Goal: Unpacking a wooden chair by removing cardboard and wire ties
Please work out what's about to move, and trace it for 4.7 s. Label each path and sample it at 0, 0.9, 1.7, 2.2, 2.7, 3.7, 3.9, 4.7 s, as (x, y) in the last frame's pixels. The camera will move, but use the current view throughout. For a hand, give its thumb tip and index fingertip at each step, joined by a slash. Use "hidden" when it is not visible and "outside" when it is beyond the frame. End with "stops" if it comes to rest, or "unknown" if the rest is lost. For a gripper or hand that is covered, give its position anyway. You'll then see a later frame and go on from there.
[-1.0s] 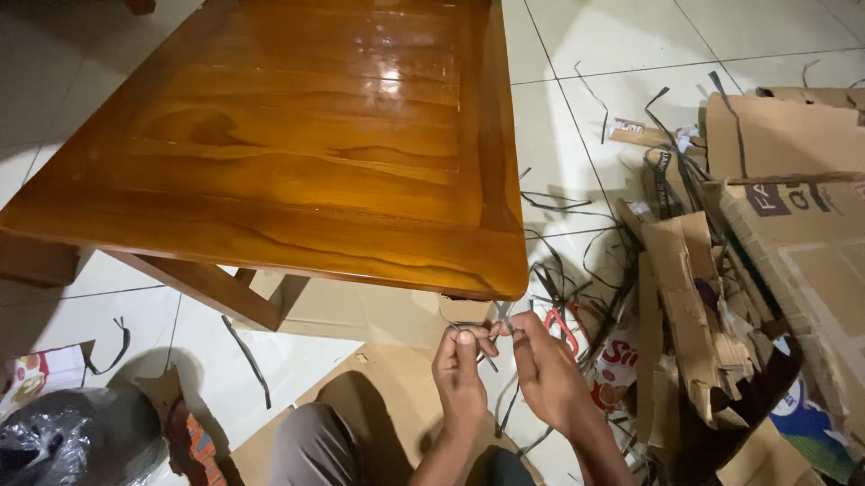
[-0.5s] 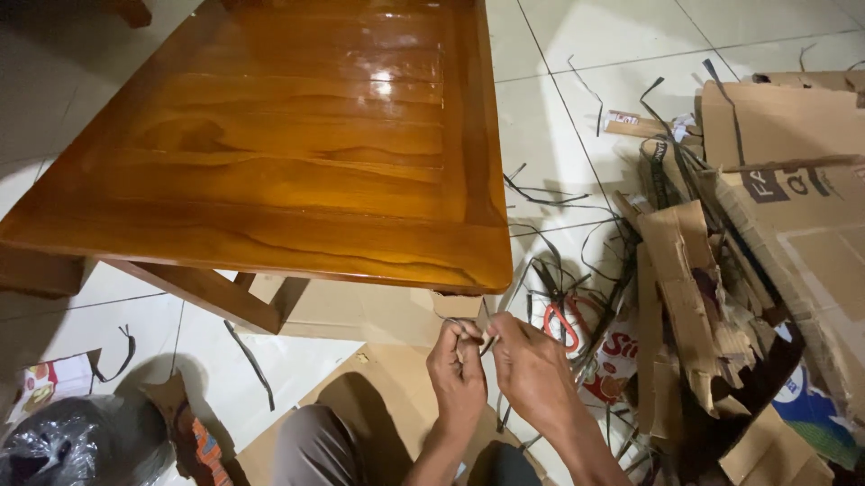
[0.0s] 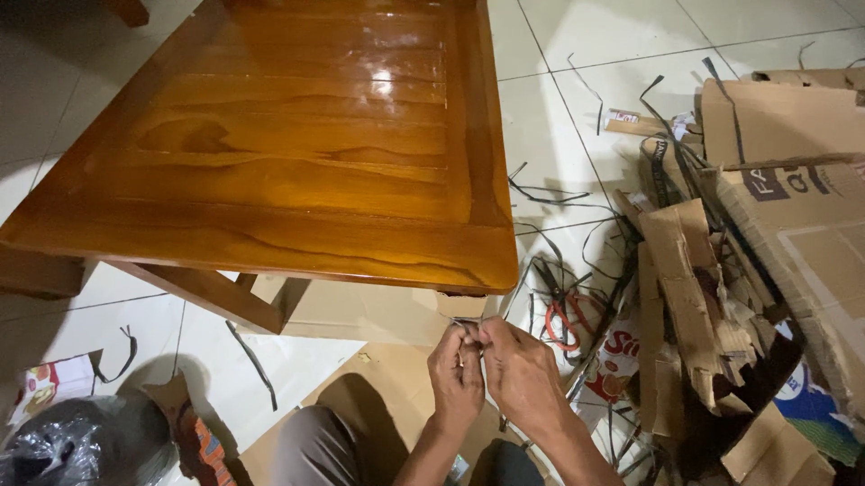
black plastic tie string: (477, 332) (501, 353) (473, 347) (475, 350) (479, 349) (486, 350) (485, 347) (490, 334)
left hand: (465, 340)/(481, 346) (496, 344)/(505, 338) (485, 352)/(484, 368) (476, 359)/(481, 362) (465, 340)/(463, 342) (491, 358)/(490, 343) (489, 350)/(493, 350) (485, 349)/(480, 368)
right hand: (495, 345)/(486, 340) (511, 366)/(508, 358) (471, 350)/(474, 353) (495, 351)/(472, 339) (496, 346)/(477, 337) (491, 347)/(483, 343) (489, 347)/(484, 345) (502, 335)/(508, 339)

